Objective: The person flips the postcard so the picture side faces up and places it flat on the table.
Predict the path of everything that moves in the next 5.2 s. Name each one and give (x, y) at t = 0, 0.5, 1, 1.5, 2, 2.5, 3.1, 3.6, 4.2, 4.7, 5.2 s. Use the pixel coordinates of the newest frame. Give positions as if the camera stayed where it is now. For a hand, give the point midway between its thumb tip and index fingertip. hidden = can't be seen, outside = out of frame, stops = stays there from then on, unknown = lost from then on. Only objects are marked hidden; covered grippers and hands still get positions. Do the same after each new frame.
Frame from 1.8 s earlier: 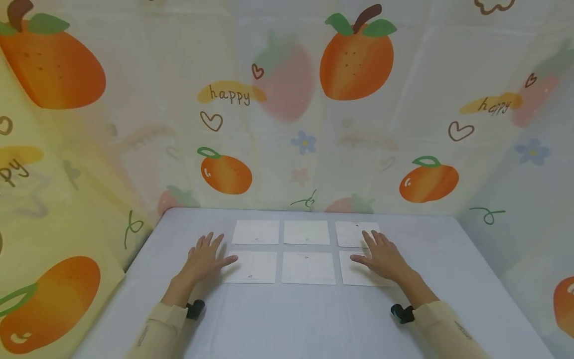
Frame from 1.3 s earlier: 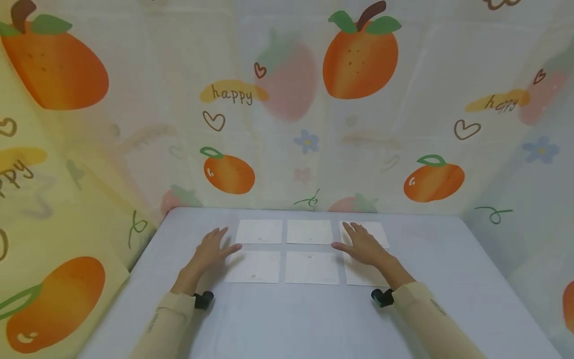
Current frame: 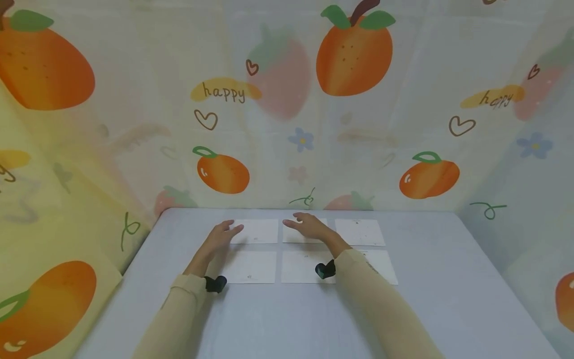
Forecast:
left hand: (233, 224) (231, 225) (231, 227) (228, 228) (227, 231) (227, 227) (226, 222) (224, 220) (223, 222) (226, 231) (226, 235)
right hand: (284, 218) (274, 221) (271, 223) (271, 226) (272, 227) (273, 224) (274, 220) (275, 218) (274, 221) (273, 231) (273, 235)

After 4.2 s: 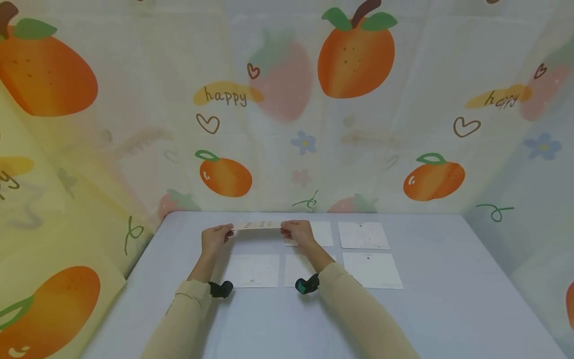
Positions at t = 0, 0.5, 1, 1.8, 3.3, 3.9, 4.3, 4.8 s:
white postcard with green text: (317, 233) (317, 233) (317, 233) (317, 233) (306, 233) (307, 232) (307, 228) (307, 227)
left hand: (226, 226) (229, 234) (229, 238) (246, 224) (284, 232) (282, 231) (280, 226) (279, 223)
right hand: (276, 224) (276, 234) (276, 238) (290, 223) (322, 227) (324, 228) (325, 222) (325, 221)

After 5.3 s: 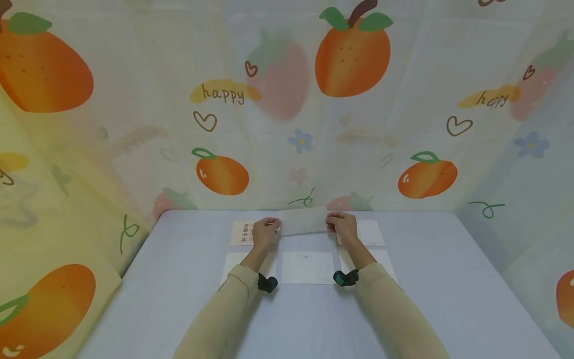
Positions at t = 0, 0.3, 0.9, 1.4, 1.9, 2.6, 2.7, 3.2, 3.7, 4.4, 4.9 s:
left hand: (275, 221) (275, 220) (275, 221) (275, 224) (277, 228) (278, 233) (278, 234) (279, 235) (289, 229) (323, 228) (332, 235)
right hand: (321, 216) (323, 216) (323, 219) (322, 222) (323, 227) (323, 233) (323, 233) (323, 234) (336, 228) (366, 227) (372, 231)

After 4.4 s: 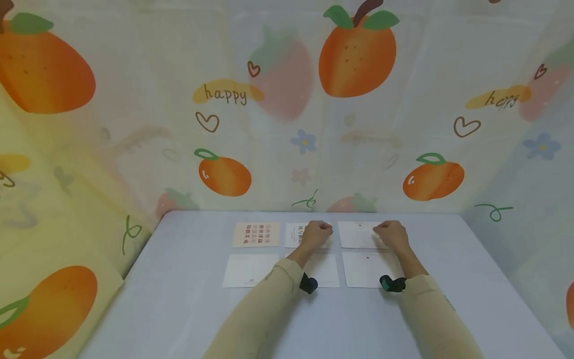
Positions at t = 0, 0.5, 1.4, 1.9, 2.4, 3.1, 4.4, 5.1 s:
navy blue postcard: (362, 234) (360, 233) (361, 235) (361, 229) (360, 226) (364, 223) (363, 225) (362, 233)
left hand: (326, 230) (336, 237) (335, 237) (335, 233) (333, 229) (335, 224) (334, 224) (334, 235)
right hand: (370, 229) (376, 233) (379, 237) (381, 229) (379, 223) (384, 216) (382, 222) (382, 231)

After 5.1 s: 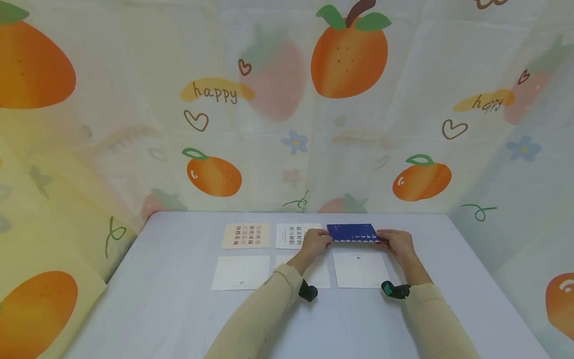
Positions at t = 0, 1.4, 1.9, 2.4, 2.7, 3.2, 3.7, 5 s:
left hand: (325, 235) (316, 239) (277, 247) (243, 251) (228, 258) (211, 266) (214, 270) (210, 271)
right hand: (372, 231) (371, 233) (340, 237) (301, 243) (283, 253) (264, 265) stops

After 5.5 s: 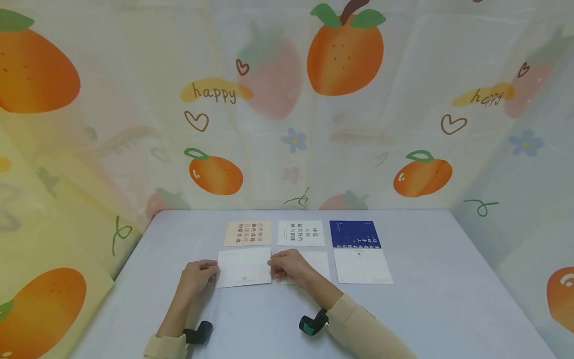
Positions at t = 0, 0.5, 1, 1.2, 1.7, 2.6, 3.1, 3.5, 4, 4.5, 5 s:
peach postcard with three lines of text: (244, 267) (244, 265) (242, 260) (242, 258) (242, 257) (242, 256) (241, 261) (244, 265) stops
left hand: (212, 266) (210, 263) (208, 260) (208, 259) (207, 255) (210, 254) (209, 259) (213, 266) (213, 265) (238, 262) (263, 262)
right hand: (263, 261) (265, 258) (265, 253) (265, 251) (266, 252) (267, 254) (265, 261) (263, 269) (267, 271) (296, 259) (317, 257)

